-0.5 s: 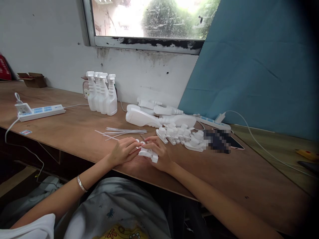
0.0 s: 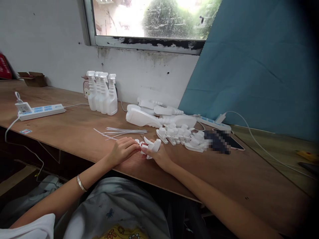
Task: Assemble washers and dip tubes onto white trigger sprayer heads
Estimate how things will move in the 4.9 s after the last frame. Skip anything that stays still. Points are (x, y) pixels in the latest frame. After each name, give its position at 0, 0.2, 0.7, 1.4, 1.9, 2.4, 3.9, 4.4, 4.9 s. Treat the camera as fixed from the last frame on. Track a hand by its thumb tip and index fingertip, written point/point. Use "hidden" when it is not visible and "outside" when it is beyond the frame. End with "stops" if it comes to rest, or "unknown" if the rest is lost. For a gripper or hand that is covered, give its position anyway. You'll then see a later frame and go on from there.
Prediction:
white trigger sprayer head: (152, 147) (152, 147) (151, 147) (146, 151) (144, 156) (144, 160) (151, 152) (151, 154) (152, 155)
thin white dip tube: (113, 139) (112, 140) (113, 142) (113, 147) (112, 147) (112, 147) (114, 145) stops
right hand: (142, 149)/(144, 148) (142, 148)/(142, 146) (141, 150)/(142, 146) (142, 153)/(141, 146) (142, 154)/(139, 148) (141, 154)/(138, 152) (142, 149)/(142, 144) (142, 150)/(142, 147) (141, 153)/(142, 150)

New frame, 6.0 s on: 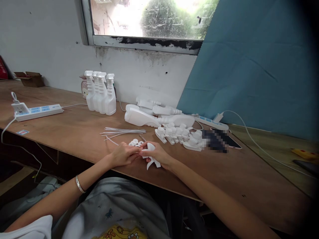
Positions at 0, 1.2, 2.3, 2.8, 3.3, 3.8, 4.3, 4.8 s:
left hand: (140, 154)/(140, 154) (140, 153)/(145, 146) (142, 150)/(137, 148) (141, 151)/(136, 152) (140, 151)/(137, 152) (139, 151)/(139, 153) (139, 151)/(138, 151) (141, 152)/(139, 149)

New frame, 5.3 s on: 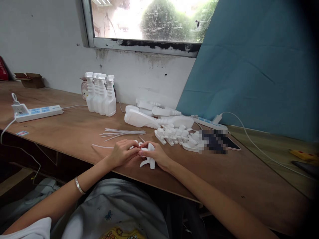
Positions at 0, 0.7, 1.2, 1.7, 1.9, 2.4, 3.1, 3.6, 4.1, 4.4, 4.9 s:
white trigger sprayer head: (149, 156) (149, 155) (149, 156) (149, 154) (149, 153) (149, 153) (161, 144) (151, 154) (151, 154) (153, 150) (150, 152)
thin white dip tube: (111, 148) (111, 148) (111, 147) (109, 149) (109, 149) (110, 149) (106, 147) (105, 150) (101, 150) (125, 133) (127, 134)
left hand: (140, 153)/(139, 151) (140, 152)/(140, 152) (139, 151)/(139, 152) (138, 151)/(137, 153) (138, 151)/(138, 154) (138, 150)/(138, 151) (131, 144)/(138, 146) (139, 148)/(134, 149) (137, 150)/(134, 149) (126, 136)/(125, 140) (131, 125)/(131, 127)
right hand: (139, 153)/(141, 149) (140, 148)/(142, 149) (140, 151)/(142, 148) (138, 153)/(141, 149) (139, 154)/(140, 149) (140, 154)/(140, 149) (149, 140)/(150, 137) (141, 154)/(139, 148) (140, 153)/(140, 149) (144, 144)/(145, 142) (146, 146)/(145, 142)

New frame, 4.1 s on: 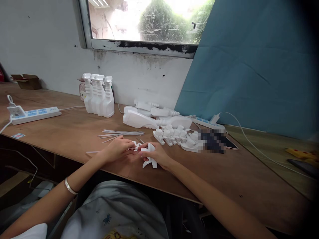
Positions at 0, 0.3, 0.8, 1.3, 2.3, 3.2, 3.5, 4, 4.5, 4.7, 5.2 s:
white trigger sprayer head: (150, 155) (152, 151) (148, 153) (142, 154) (138, 150) (137, 142) (135, 139) (132, 136) (125, 130) (125, 131) (128, 134)
thin white dip tube: (99, 151) (124, 134) (125, 135) hidden hidden hidden hidden hidden hidden hidden hidden
small screwdriver: (141, 140) hidden hidden hidden hidden hidden hidden (147, 146) (147, 137) (147, 141) (147, 147)
left hand: (135, 151)/(132, 150) (124, 137)/(123, 141) (130, 126)/(129, 128) (134, 150)/(134, 153) (133, 149)/(126, 157) (131, 147)/(131, 151) (131, 146)/(130, 146) (128, 143)/(127, 143) (124, 139)/(122, 138) (125, 139)/(122, 138) (127, 141)/(124, 140)
right hand: (139, 154)/(139, 150) (143, 145)/(144, 143) (144, 147)/(144, 143) (141, 148)/(140, 142) (139, 153)/(140, 143) (144, 144)/(148, 136) (147, 144)/(147, 141) (149, 148)/(149, 146) (151, 141)/(150, 140) (150, 144)/(149, 145) (148, 151)/(147, 152)

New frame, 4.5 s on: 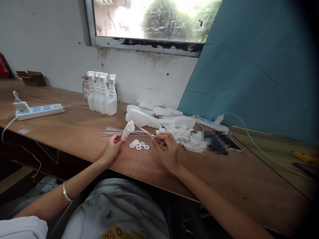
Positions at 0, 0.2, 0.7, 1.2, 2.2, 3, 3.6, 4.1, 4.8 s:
white trigger sprayer head: (129, 129) (128, 130) (131, 132) (135, 139) (137, 144) (136, 143) (135, 145) stops
small screwdriver: (151, 135) (151, 140) (151, 146) (152, 148) (156, 144) (157, 139) stops
left hand: (128, 137)/(125, 136) (128, 137)/(125, 136) (131, 140)/(127, 138) (133, 145)/(130, 143) (134, 148)/(135, 144) (130, 143)/(134, 144) (128, 141)/(131, 145) stops
right hand: (155, 140)/(154, 139) (154, 143)/(153, 144) (152, 150)/(151, 151) (150, 151)/(152, 149) (153, 145)/(156, 144) (156, 137)/(160, 137) (157, 135)/(160, 136) stops

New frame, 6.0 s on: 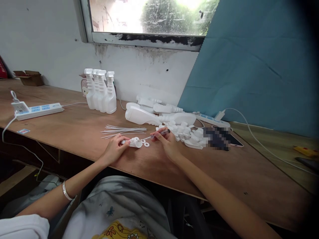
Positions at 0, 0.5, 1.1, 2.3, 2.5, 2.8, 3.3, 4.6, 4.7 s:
white trigger sprayer head: (134, 142) (134, 142) (134, 142) (134, 143) (134, 143) (134, 142) (135, 142) (127, 131) (127, 131)
small screwdriver: (156, 135) (155, 135) (155, 136) (155, 138) (155, 137) (155, 137) (154, 137) (152, 141) (150, 150)
left hand: (130, 141)/(131, 141) (128, 139)/(129, 139) (129, 138)/(129, 137) (127, 137)/(125, 144) (128, 137)/(126, 143) (129, 137)/(127, 142) (129, 137)/(127, 140) (117, 130)/(120, 135) (116, 129)/(120, 136)
right hand: (155, 132)/(158, 133) (155, 132)/(157, 133) (154, 132)/(156, 134) (156, 130)/(157, 135) (156, 130)/(157, 135) (156, 131)/(157, 135) (156, 131)/(156, 135) (148, 142)/(148, 141) (145, 149)/(145, 150)

